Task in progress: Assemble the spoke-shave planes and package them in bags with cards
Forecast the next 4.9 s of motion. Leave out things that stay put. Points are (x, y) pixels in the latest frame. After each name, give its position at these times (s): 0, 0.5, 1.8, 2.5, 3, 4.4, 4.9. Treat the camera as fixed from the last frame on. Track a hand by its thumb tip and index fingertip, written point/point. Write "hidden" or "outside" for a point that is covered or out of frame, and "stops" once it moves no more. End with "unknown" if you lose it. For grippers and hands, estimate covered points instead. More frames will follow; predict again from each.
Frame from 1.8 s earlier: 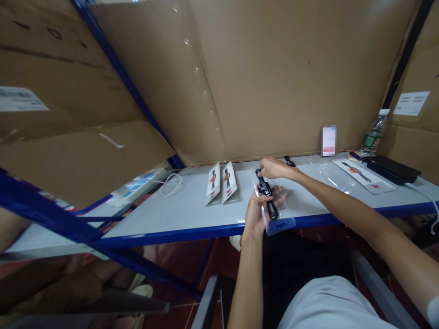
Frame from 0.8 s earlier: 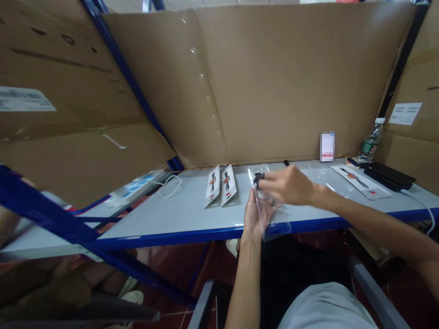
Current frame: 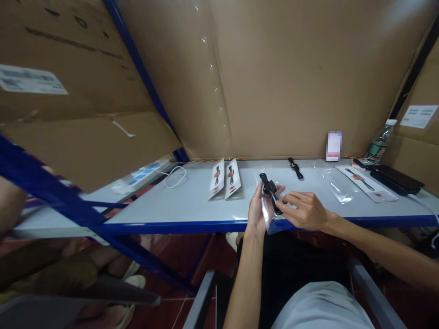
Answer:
black spokeshave plane: (270, 191) (275, 186) hidden (262, 196) (263, 196) hidden (261, 193)
clear plastic blister pack: (272, 205) (274, 205) hidden (264, 202) (265, 201) hidden (262, 195)
printed spokeshave backing card: (365, 183) (365, 183) (365, 183) (365, 183) (365, 179) (331, 266) (326, 275)
right hand: (283, 207)/(276, 207) (280, 198)/(281, 199) (276, 162)/(274, 158) (389, 198)/(397, 197) (370, 198)/(385, 188) (371, 303)/(360, 301) (360, 314)/(357, 313)

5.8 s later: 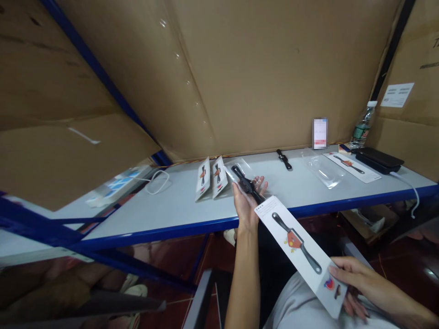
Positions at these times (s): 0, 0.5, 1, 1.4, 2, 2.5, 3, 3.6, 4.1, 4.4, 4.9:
black spokeshave plane: (247, 186) (243, 170) (244, 170) hidden hidden hidden hidden hidden hidden hidden hidden
clear plastic blister pack: (247, 185) (245, 167) (244, 167) hidden hidden hidden hidden hidden hidden hidden hidden
printed spokeshave backing card: (300, 252) (269, 211) (267, 208) (257, 190) (306, 209) (233, 166) stops
clear plastic blister pack: (323, 171) (323, 171) (323, 171) (323, 171) (323, 171) (323, 171) (323, 171) (323, 171) (311, 169) (266, 201) (263, 201)
left hand: (233, 181)/(247, 174) (238, 180)/(259, 174) (240, 180)/(261, 175) (240, 179)/(260, 175) (241, 179)/(242, 173) (228, 191)/(234, 195) (257, 179)/(259, 184) (267, 180)/(267, 185) (267, 176)/(269, 177) (239, 174)/(257, 168) (234, 174)/(245, 166)
right hand: (324, 265)/(327, 288) (281, 237)/(279, 240) (277, 247)/(278, 238) (262, 221)/(267, 222) (331, 233)/(335, 250) (270, 199)/(272, 208) (357, 186)/(359, 194) (343, 170)/(349, 170) (332, 182)/(330, 190) (281, 205)/(284, 213) (285, 181)/(288, 188)

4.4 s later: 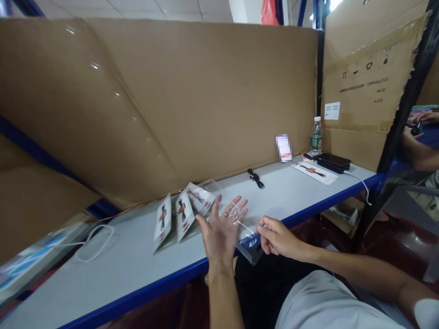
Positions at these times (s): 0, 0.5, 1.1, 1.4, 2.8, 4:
black spokeshave plane: (255, 178) (255, 178) (259, 177) (274, 180) (230, 216) (232, 217)
left hand: (200, 207)/(224, 194) (196, 208)/(210, 195) (201, 206)/(219, 193) (203, 204)/(221, 192) (208, 203)/(225, 193) (228, 205)/(231, 201)
right hand: (254, 227)/(258, 234) (255, 200)/(260, 206) (269, 183)/(271, 182) (281, 181)/(278, 181) (195, 194)/(212, 194) (212, 200)/(224, 194)

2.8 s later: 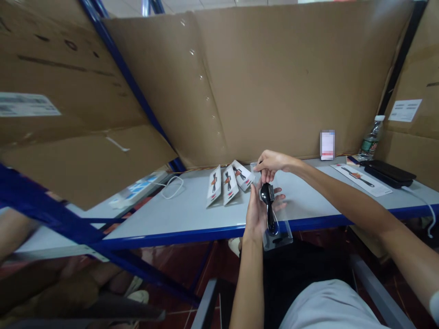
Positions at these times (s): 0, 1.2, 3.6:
clear plastic blister pack: (274, 213) (275, 212) (260, 210)
left hand: (254, 181)/(266, 177) (268, 189)/(270, 185) (248, 189)/(261, 184)
right hand: (246, 171)/(258, 175) (253, 180)/(265, 178) (405, 214)/(404, 215)

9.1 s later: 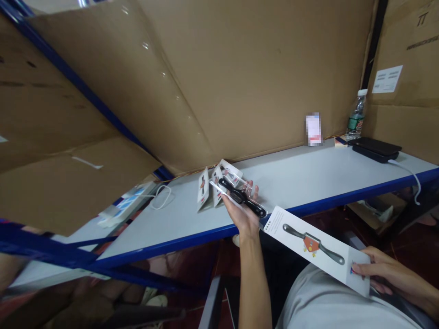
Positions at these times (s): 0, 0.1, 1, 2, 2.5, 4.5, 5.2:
clear plastic blister pack: hidden hidden (241, 197) (239, 195) (234, 188) hidden hidden
printed spokeshave backing card: (316, 249) (316, 249) (318, 246) (307, 252) (288, 243) (250, 197) (270, 201)
right hand: (349, 266)/(356, 276) (349, 267)/(357, 278) (349, 259)/(364, 278) (338, 276)/(351, 294) (319, 271)/(328, 292) (257, 222)/(269, 230) (269, 233)/(275, 247)

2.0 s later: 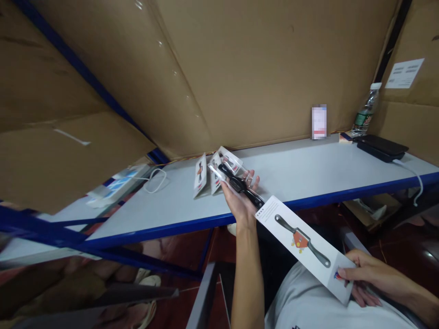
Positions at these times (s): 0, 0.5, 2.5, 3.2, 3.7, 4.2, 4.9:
black spokeshave plane: (239, 185) (236, 180) hidden hidden hidden hidden (282, 161)
clear plastic blister pack: (239, 185) (234, 177) hidden hidden hidden hidden (281, 163)
printed spokeshave backing card: (305, 246) (287, 236) (251, 187) (272, 193) (269, 175) (356, 166) (276, 170)
left hand: (220, 178)/(232, 167) (220, 177)/(242, 172) (232, 175)/(254, 169) (256, 173)/(272, 176) (240, 173)/(269, 174) (259, 174)/(278, 175) (263, 176)/(276, 176)
right hand: (335, 271)/(345, 287) (318, 266)/(324, 285) (257, 213)/(269, 222) (269, 225)/(273, 239) (294, 204)/(298, 219) (348, 167)/(338, 184) (322, 184)/(323, 194)

